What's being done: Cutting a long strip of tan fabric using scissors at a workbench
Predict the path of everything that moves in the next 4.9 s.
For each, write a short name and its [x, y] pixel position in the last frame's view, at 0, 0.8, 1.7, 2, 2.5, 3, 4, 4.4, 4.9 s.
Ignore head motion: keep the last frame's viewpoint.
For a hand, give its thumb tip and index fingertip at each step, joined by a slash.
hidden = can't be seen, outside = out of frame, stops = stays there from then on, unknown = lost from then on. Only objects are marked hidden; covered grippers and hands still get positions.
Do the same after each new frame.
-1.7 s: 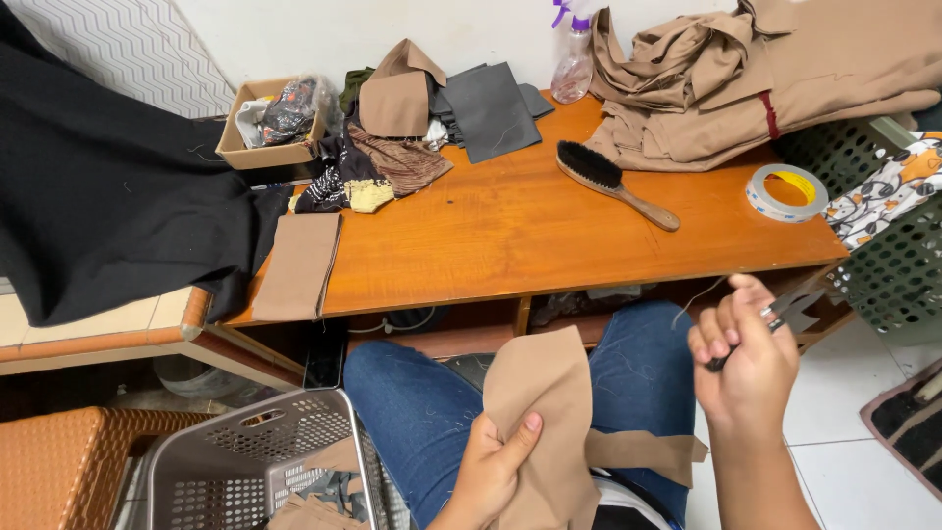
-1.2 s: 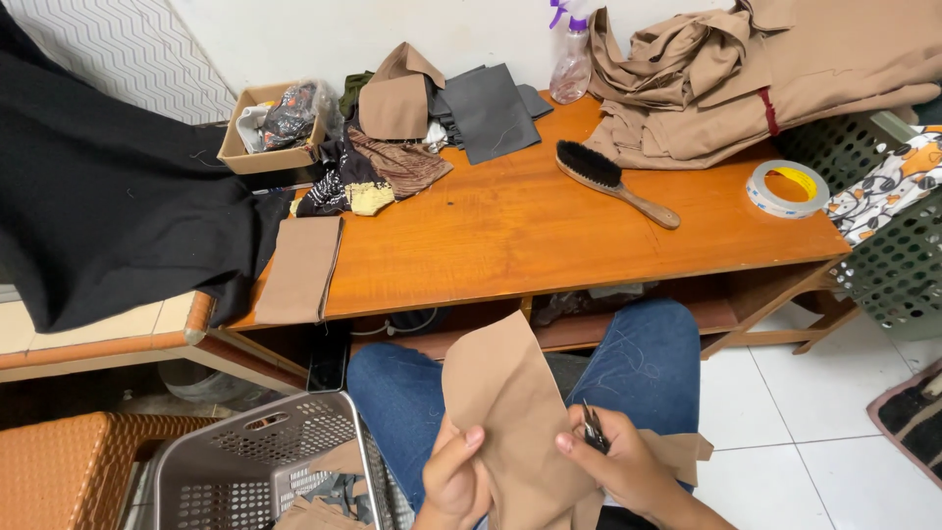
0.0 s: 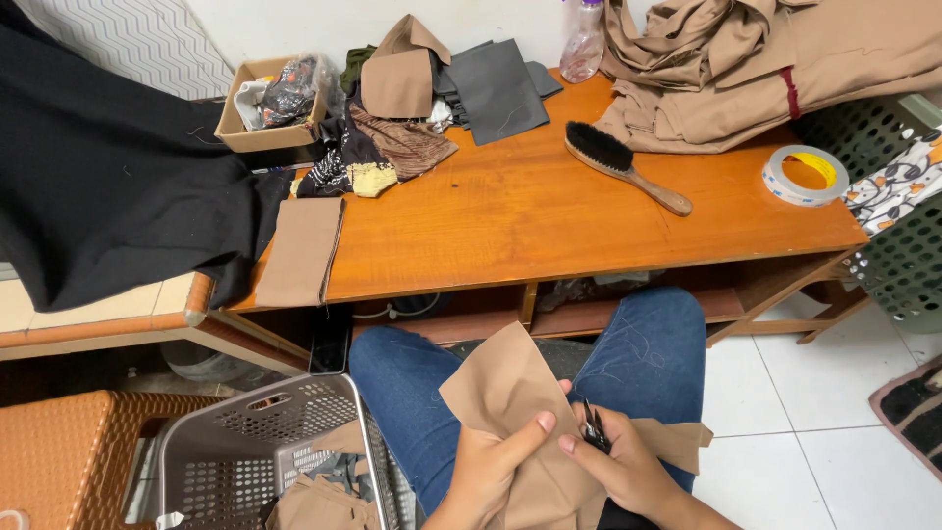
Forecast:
long tan fabric strip: [536, 456] [545, 470] [547, 475] [549, 478] [550, 476] [550, 473] stops
black thread snips: [593, 430] [601, 444] [605, 456] [601, 462] [595, 464] stops
left hand: [550, 414]/[555, 382] [554, 416]/[562, 392] [561, 423]/[537, 414] [559, 419]/[544, 399] [557, 414]/[528, 376] [556, 411]/[525, 384] [554, 411]/[527, 402] [554, 409]/[528, 397] [557, 411]/[521, 373]
right hand: [563, 436]/[588, 446] [604, 417]/[570, 430] [598, 422]/[559, 434] [595, 428]/[561, 436] [591, 428]/[582, 471] [587, 427]/[576, 469] [582, 424]/[569, 468] [581, 424]/[567, 468] [583, 420]/[555, 448]

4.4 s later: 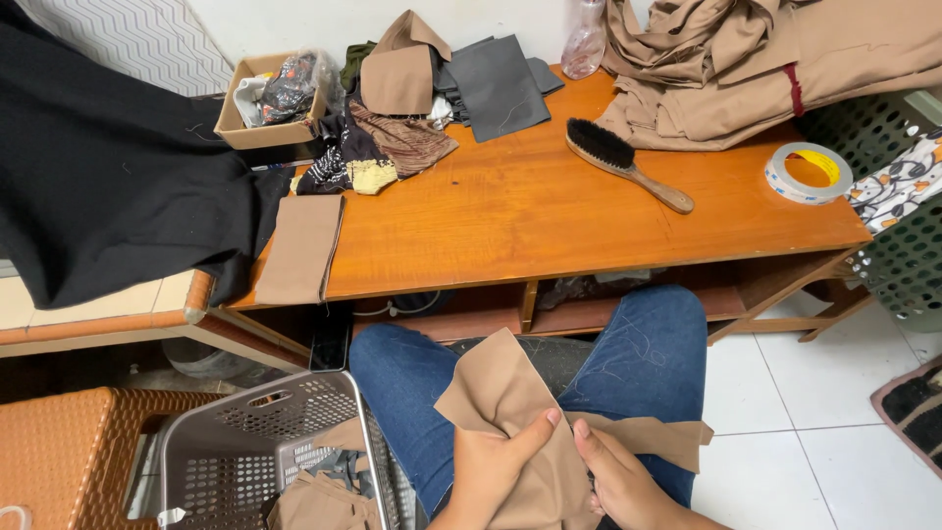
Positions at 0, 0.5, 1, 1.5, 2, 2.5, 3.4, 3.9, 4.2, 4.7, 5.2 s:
black thread snips: [590, 474] [593, 469] [592, 469] [592, 471] [592, 456] stops
left hand: [552, 410]/[526, 397] [554, 411]/[519, 373] [554, 414]/[523, 370] [557, 413]/[523, 373] [552, 407]/[531, 371] [567, 420]/[563, 396] [561, 413]/[565, 401] [563, 413]/[567, 401] [563, 412]/[567, 400] [564, 413]/[568, 398] [565, 412]/[567, 384]
right hand: [579, 424]/[565, 468] [581, 419]/[553, 447] [580, 417]/[562, 457] [578, 416]/[557, 458] [585, 412]/[558, 436] [588, 413]/[546, 399] [583, 411]/[538, 406] [584, 413]/[548, 405] [582, 410]/[545, 405] [583, 408]/[541, 405] [585, 406]/[544, 397]

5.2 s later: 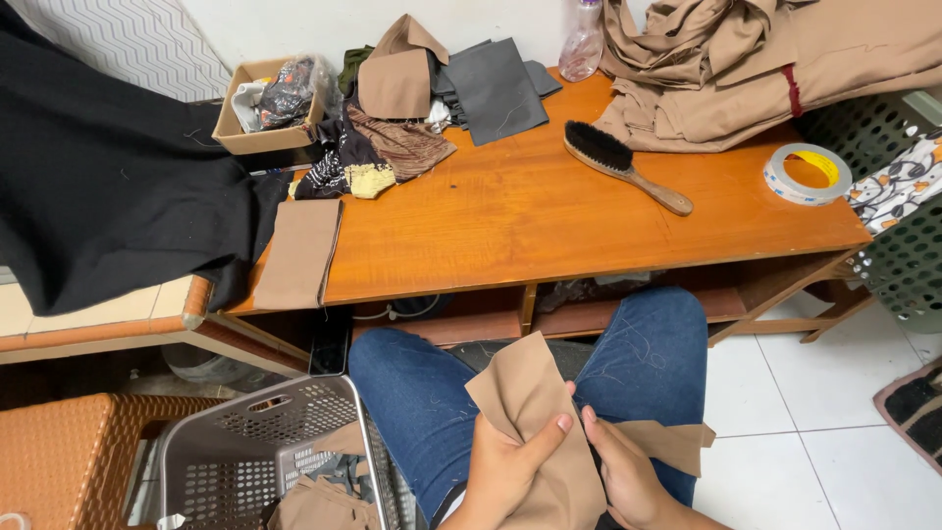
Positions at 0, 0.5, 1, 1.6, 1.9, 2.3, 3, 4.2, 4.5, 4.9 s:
long tan fabric strip: [559, 471] [564, 475] [565, 474] [565, 474] [564, 474] [567, 476] [568, 478] [564, 437] stops
black thread snips: [596, 456] hidden hidden hidden hidden [594, 441] [593, 430] stops
left hand: [565, 417]/[568, 388] [573, 421]/[572, 387] [575, 424]/[574, 389] [574, 426]/[574, 391] [574, 424]/[574, 389] [580, 433]/[580, 395] [584, 437]/[584, 393] [587, 445]/[586, 415] [589, 444]/[589, 412] [592, 447]/[591, 405]
right hand: [586, 410]/[544, 401] [590, 407]/[542, 408] [590, 405]/[543, 402] [586, 400]/[540, 393] [588, 400]/[544, 392] [593, 398]/[544, 396] [594, 396]/[548, 391] [603, 389]/[555, 399] stops

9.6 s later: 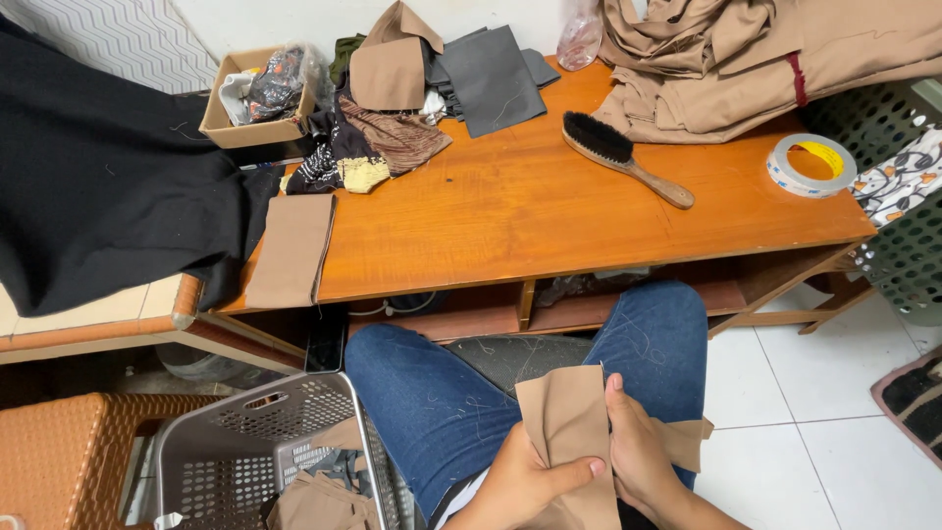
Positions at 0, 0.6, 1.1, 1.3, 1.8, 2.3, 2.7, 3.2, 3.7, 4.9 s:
long tan fabric strip: [577, 442] [500, 432] [428, 411] [423, 393] [437, 406] [487, 372] [470, 385] [451, 389] [447, 385] [462, 398]
black thread snips: [608, 418] [586, 423] [574, 395] [585, 406] [655, 381] [754, 341] [618, 382] [662, 254] [650, 242] [650, 242]
left hand: [602, 464]/[600, 419] [433, 349]/[459, 321] [246, 362]/[282, 318] [230, 377]/[255, 327] [172, 395]/[206, 346] [247, 362]/[271, 330] [228, 372]/[285, 321] [149, 410]/[164, 375] [149, 422]/[171, 378] [166, 426]/[191, 382]
right hand: [617, 374]/[566, 391] [551, 454]/[583, 432] [554, 402]/[560, 417] [557, 450]/[586, 420] [616, 403]/[655, 393] [706, 355]/[752, 356] [602, 356]/[593, 371] [655, 264]/[671, 253] [658, 347]/[661, 336] [726, 385]/[721, 366]

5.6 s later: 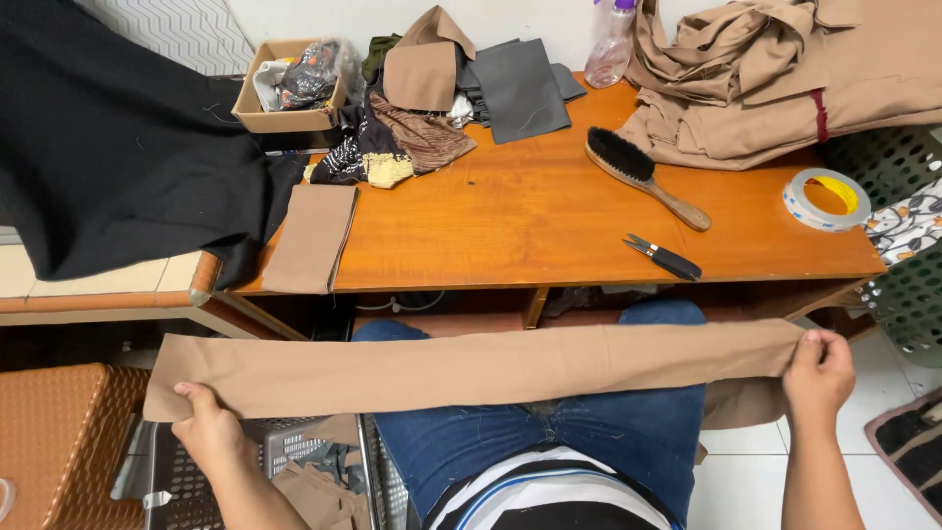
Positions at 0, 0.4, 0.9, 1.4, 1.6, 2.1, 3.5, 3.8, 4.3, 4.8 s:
long tan fabric strip: [493, 367] [460, 378] [484, 369] [549, 369] [595, 359] [611, 373] [616, 355] [611, 354] [616, 352] [619, 373]
left hand: [178, 380]/[202, 397] [187, 389]/[212, 365] [185, 379]/[207, 343] [402, 342]/[420, 318] [513, 376]/[526, 359] [606, 431]/[575, 353] [523, 388]/[494, 334] [511, 385]/[495, 333] [509, 383]/[494, 330] [574, 423]/[573, 346]
right hand: [813, 336]/[810, 338] [727, 391]/[705, 410] [775, 379]/[770, 358] [735, 362]/[707, 310] [633, 424]/[623, 457] [648, 400]/[607, 452] [630, 384]/[656, 359] [663, 340]/[690, 315] [636, 356]/[664, 325] [658, 416]/[603, 359]

